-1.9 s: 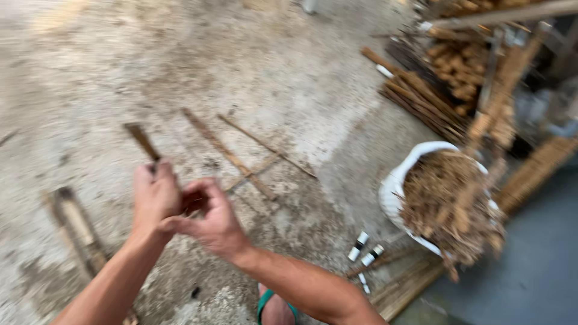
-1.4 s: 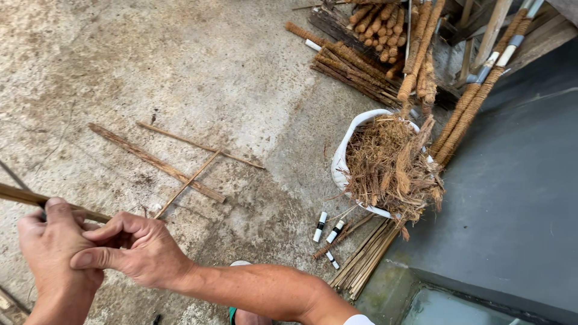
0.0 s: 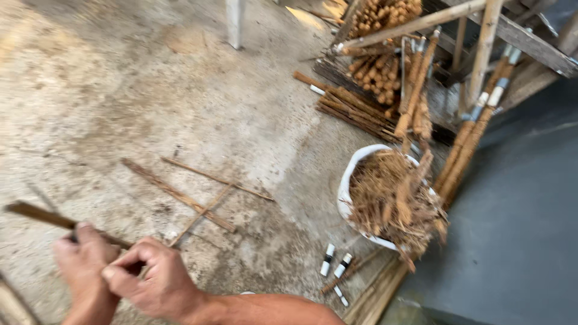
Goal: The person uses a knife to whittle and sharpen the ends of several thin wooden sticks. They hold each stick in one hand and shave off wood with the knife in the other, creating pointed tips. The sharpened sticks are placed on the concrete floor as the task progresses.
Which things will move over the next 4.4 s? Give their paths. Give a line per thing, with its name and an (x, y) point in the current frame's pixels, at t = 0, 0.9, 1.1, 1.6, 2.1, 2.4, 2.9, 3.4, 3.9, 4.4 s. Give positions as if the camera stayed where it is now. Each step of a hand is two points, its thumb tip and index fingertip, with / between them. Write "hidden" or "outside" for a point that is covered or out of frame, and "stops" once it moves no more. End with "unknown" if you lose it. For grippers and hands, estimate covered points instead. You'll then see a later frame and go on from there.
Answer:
black-handled knife: (56, 215) outside outside (32, 303) (37, 277) (40, 264) outside (7, 241) (4, 231) (9, 232)
split bamboo stick: (77, 226) outside outside outside (27, 257) (42, 254) (12, 248) (11, 237) (14, 231) (13, 230)
left hand: (84, 226)/(95, 240) outside outside outside/(23, 278) (35, 252)/(46, 259) (49, 249)/(57, 257) (8, 238)/(26, 249) (13, 238)/(36, 240) (12, 234)/(41, 231) (13, 233)/(39, 236)
right hand: (108, 275)/(117, 276) (33, 286)/(49, 273) outside outside outside outside (19, 282)/(35, 278) outside outside outside

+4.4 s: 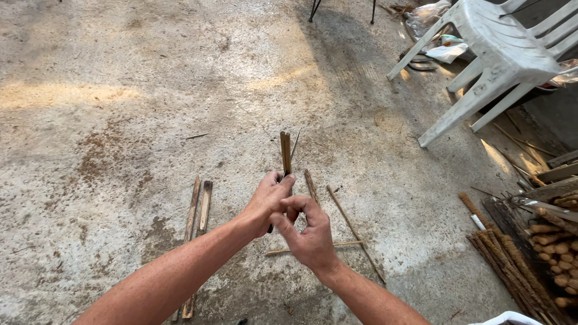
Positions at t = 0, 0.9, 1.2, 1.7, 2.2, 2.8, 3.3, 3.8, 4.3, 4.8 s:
black-handled knife: (286, 173) (280, 169) (282, 167) (265, 215) (275, 224) (278, 198) (284, 200) stops
split bamboo stick: (288, 173) (284, 171) (282, 172) (273, 185) (280, 191) (275, 197) (281, 201) (281, 196) stops
left hand: (290, 176)/(291, 184) (286, 173)/(287, 184) (284, 176)/(282, 188) (273, 189)/(277, 198) (280, 194)/(282, 204) (283, 186)/(274, 174) (285, 185)/(277, 178) (280, 187)/(274, 181) stops
right hand: (275, 219)/(279, 208) (271, 230)/(268, 206) (269, 232)/(267, 213) (279, 211)/(281, 218) (280, 211)/(283, 207) (291, 213)/(282, 209) (289, 212)/(285, 209) (290, 212)/(287, 217) stops

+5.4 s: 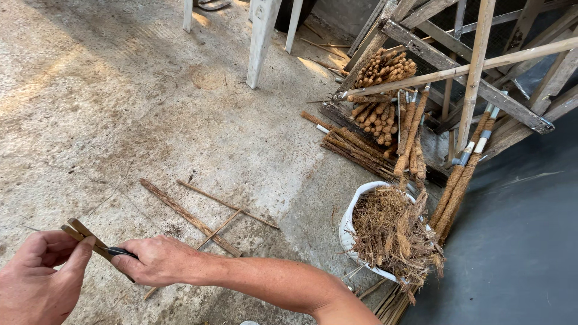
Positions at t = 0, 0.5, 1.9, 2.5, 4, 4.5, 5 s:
black-handled knife: (104, 250) (105, 249) (117, 276) (114, 279) (124, 271) (120, 275) (129, 272)
split bamboo stick: (101, 248) (102, 248) (109, 263) (105, 255) (112, 272) (115, 277) (123, 272)
left hand: (88, 243)/(74, 244) (91, 244)/(80, 242) (108, 269)/(99, 259) (105, 266)/(109, 261) (41, 209)/(9, 181) (25, 220)/(31, 198) (30, 224)/(25, 196)
right hand: (114, 263)/(125, 268) (108, 257)/(113, 232) (107, 263)/(98, 252) (107, 260)/(99, 251) (127, 280)/(149, 273) (133, 282)/(152, 269) (138, 278)/(153, 267)

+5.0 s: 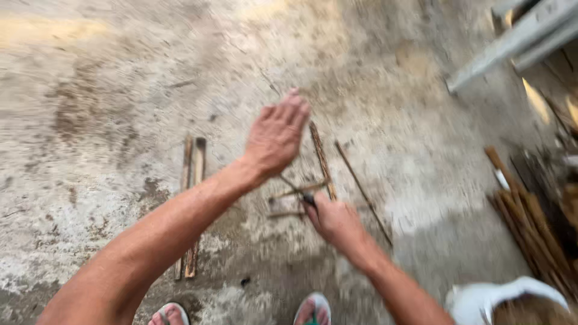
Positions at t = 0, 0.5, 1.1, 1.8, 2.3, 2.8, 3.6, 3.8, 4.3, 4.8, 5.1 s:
black-handled knife: (301, 194) (298, 199) (305, 185) (293, 176) (284, 170) (282, 170) (282, 183) (280, 185) (288, 182) (297, 182) (301, 184)
split bamboo stick: (297, 190) (298, 197) (307, 178) (297, 172) (280, 161) (278, 162) (287, 172) (285, 178) (290, 172) (298, 172) (304, 171)
long flat brown stick: (325, 172) (325, 172) (325, 172) (325, 172) (325, 172) (325, 172) (334, 183) (346, 161) (311, 113) (320, 110) (296, 132)
thin pale stick: (312, 211) (312, 211) (312, 211) (312, 211) (312, 211) (321, 212) (396, 194) stops
left hand: (292, 118)/(306, 97) (293, 140)/(302, 127) (285, 177)/(280, 172) (282, 190)/(271, 195) (280, 179)/(266, 184) (276, 181)/(265, 188) (282, 189)/(282, 199) (284, 190)/(281, 192) (292, 185)/(288, 167) (299, 179)/(295, 174) (301, 180)/(298, 176)
right hand: (305, 204)/(315, 204) (300, 211)/(308, 209) (308, 203)/(307, 209) (306, 217)/(301, 202) (310, 229)/(304, 227) (356, 215)/(355, 205) (342, 221)/(350, 210) (343, 211)/(344, 204) (318, 205)/(329, 173) (329, 195)/(339, 169) (337, 199)/(339, 183)

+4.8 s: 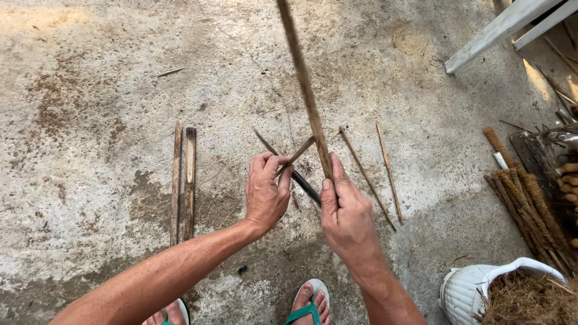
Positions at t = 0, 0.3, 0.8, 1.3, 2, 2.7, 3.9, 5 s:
black-handled knife: (291, 172) (295, 173) (299, 183) (299, 186) (298, 183) (288, 172) (337, 234) (322, 226)
split bamboo stick: (291, 161) (297, 160) (296, 171) (296, 179) (294, 174) (285, 164) (272, 144) (293, 158)
long flat brown stick: (307, 95) (285, 119) (269, 143) (264, 159) (258, 153) (261, 159) (247, 145) (266, 158)
left hand: (292, 168)/(288, 164) (294, 170)/(291, 165) (299, 124)/(293, 103) (270, 169)/(266, 153) (262, 158)/(280, 143) (241, 152)/(242, 152) (225, 149)/(226, 151) (248, 156)/(247, 161)
right hand: (323, 183)/(331, 155) (332, 186)/(333, 168) (327, 193)/(329, 183) (322, 198)/(335, 199) (314, 194)/(326, 197) (305, 194)/(312, 176) (370, 249)/(359, 234) (332, 198)/(337, 184)

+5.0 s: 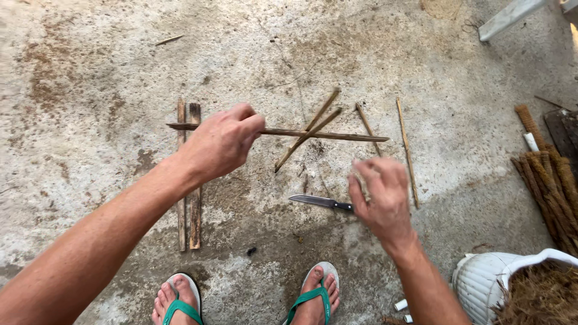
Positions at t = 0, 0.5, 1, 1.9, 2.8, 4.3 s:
split bamboo stick: (307, 134) (305, 130) (310, 120) (309, 109) (298, 107) (262, 168)
long flat brown stick: (278, 132) (264, 131) (286, 125) (286, 122) (274, 117) (247, 190)
left hand: (258, 129)/(257, 134) (258, 137)/(265, 136) (276, 140)/(275, 140) (279, 135)/(277, 131) (264, 127)/(266, 126) (318, 166)/(326, 169)
right hand: (348, 179)/(355, 164) (329, 134)/(332, 122) (271, 202)/(298, 159) (245, 223)/(286, 169) (306, 191)/(303, 180) (353, 185)/(355, 201)

